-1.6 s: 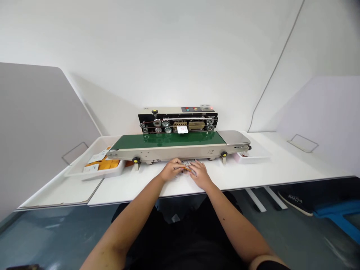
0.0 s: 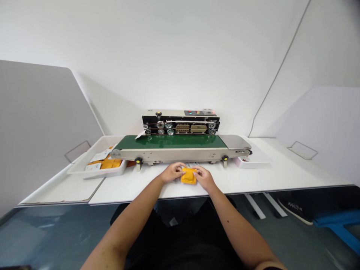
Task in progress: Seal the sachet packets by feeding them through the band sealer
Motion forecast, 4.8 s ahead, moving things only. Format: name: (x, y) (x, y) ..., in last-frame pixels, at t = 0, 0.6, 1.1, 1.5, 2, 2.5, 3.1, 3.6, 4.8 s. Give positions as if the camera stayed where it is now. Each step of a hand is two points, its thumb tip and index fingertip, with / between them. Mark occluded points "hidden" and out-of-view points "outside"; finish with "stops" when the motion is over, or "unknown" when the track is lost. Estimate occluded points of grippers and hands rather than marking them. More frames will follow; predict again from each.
orange sachet: (188, 175) (188, 175) (187, 170) (204, 139) (207, 133) (180, 133) stops
white sachet: hidden hidden hidden (201, 174) (201, 174) (201, 174) (205, 175) (188, 174) (219, 132)
left hand: (186, 173)/(186, 169) (185, 172)/(183, 167) (185, 171)/(183, 169) (185, 172)/(184, 170) (184, 171)/(183, 171) (185, 182)/(189, 172) (186, 177)/(188, 169) (185, 171)/(185, 171) (184, 169)/(182, 169)
right hand: (194, 173)/(192, 169) (195, 172)/(196, 171) (194, 173)/(194, 168) (208, 142)/(208, 142) (215, 131)/(217, 133) (207, 153)/(206, 148) (209, 170)/(206, 171) (194, 169)/(192, 168) (220, 131)/(220, 132)

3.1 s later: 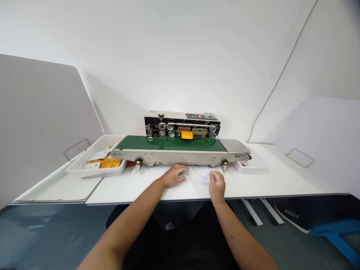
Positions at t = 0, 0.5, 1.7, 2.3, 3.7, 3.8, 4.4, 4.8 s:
white sachet: (205, 178) (188, 176) (220, 136) (164, 133) stops
white sachet: hidden hidden hidden (188, 174) (194, 172) (195, 172) (194, 176) (194, 177)
left hand: (186, 179)/(189, 171) (186, 173)/(185, 173) stops
right hand: (209, 172)/(206, 173) (194, 171)/(192, 170) (221, 135)/(221, 136) (204, 153)/(202, 151) (195, 178)/(192, 168) (195, 177)/(193, 167) (194, 178)/(192, 172) (196, 177)/(196, 174)

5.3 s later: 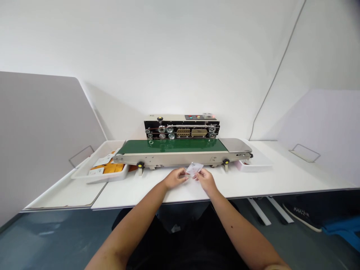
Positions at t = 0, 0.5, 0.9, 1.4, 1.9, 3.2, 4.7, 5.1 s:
white sachet: (194, 170) (222, 134) (211, 135) (194, 135) (194, 135) (194, 135) hidden hidden
white sachet: hidden (194, 171) (194, 171) (191, 180) (207, 173) (215, 135) (177, 135) (177, 135)
white sachet: hidden hidden hidden hidden (190, 177) (180, 175) (195, 176) (194, 180)
left hand: (189, 179)/(188, 176) (188, 185)/(191, 175) (188, 183)/(189, 172) (188, 186)/(192, 176) (189, 183)/(191, 173) (188, 184)/(190, 175) (187, 172)/(186, 172) (188, 174)/(187, 172)
right hand: (195, 172)/(194, 171) (226, 135)/(225, 135) (218, 133)/(218, 134) (190, 185)/(190, 173) (213, 170)/(209, 171) (216, 133)/(218, 133) (197, 175)/(195, 172) (196, 177)/(194, 175)

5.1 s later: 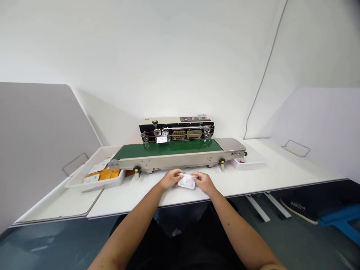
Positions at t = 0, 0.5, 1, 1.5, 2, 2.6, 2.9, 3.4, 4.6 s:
white sachet: (187, 181) (186, 181) (209, 137) (203, 136) (183, 138) stops
white sachet: hidden hidden hidden hidden hidden (189, 179) (187, 181) (189, 180) (211, 135)
left hand: (184, 176)/(184, 174) (184, 176)/(181, 174) (182, 174)/(180, 172) (182, 175)/(181, 174) (186, 185)/(187, 172) (186, 183)/(188, 175) (185, 179)/(187, 177) (185, 180)/(186, 169) (184, 176)/(182, 175)
right hand: (193, 178)/(191, 176) (194, 178)/(192, 176) (218, 140)/(218, 138) (209, 138)/(210, 137) (194, 169)/(191, 165) (195, 175)/(192, 174) (188, 183)/(185, 173) (190, 178)/(189, 176) (212, 135)/(215, 136)

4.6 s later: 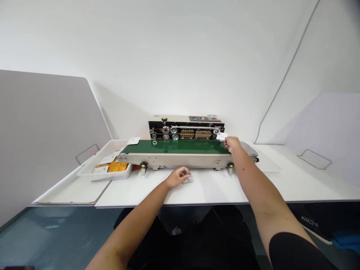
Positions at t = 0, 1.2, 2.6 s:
white sachet: (222, 137) (192, 138) (192, 138)
white sachet: (188, 178) (189, 174) (214, 153)
right hand: (222, 136)/(225, 138) (194, 183)/(192, 173) (218, 151)/(216, 149)

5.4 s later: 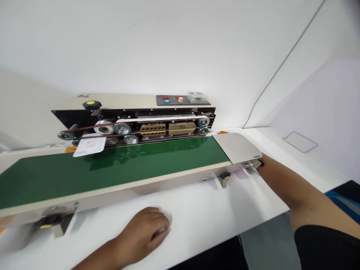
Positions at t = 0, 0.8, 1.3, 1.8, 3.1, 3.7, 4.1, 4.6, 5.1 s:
bunch of white and orange sachets: hidden hidden (281, 146) (181, 236) (176, 226) (187, 234) (187, 234) hidden hidden
orange sachet: hidden hidden hidden hidden (157, 222) (162, 232) (170, 252) (169, 249) (169, 233)
left hand: (165, 229)/(163, 236) (164, 229)/(165, 234) (166, 239)/(169, 228) (176, 263)/(189, 243) (159, 228)/(166, 210) (156, 243)/(157, 222) (160, 259)/(163, 230) (162, 249)/(161, 226) (157, 243)/(161, 210)

